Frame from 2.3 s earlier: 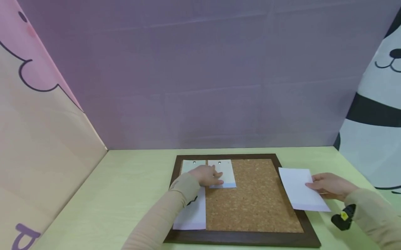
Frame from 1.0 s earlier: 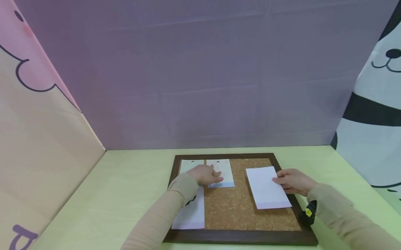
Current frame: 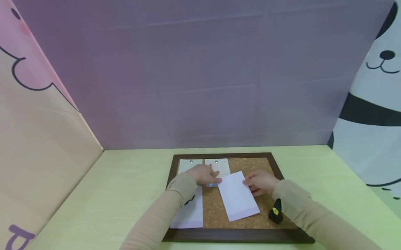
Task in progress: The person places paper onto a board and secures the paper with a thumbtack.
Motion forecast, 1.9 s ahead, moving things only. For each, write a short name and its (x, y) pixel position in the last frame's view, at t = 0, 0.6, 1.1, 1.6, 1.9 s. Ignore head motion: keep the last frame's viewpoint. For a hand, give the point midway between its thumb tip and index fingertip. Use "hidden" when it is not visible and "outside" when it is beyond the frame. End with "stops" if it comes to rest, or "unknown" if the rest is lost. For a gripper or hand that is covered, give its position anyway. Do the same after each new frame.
lavender sheet of paper: (237, 196) (234, 198) (226, 198) (220, 201) (221, 201)
right hand: (244, 184) (240, 187) (236, 190) (233, 192) (233, 193)

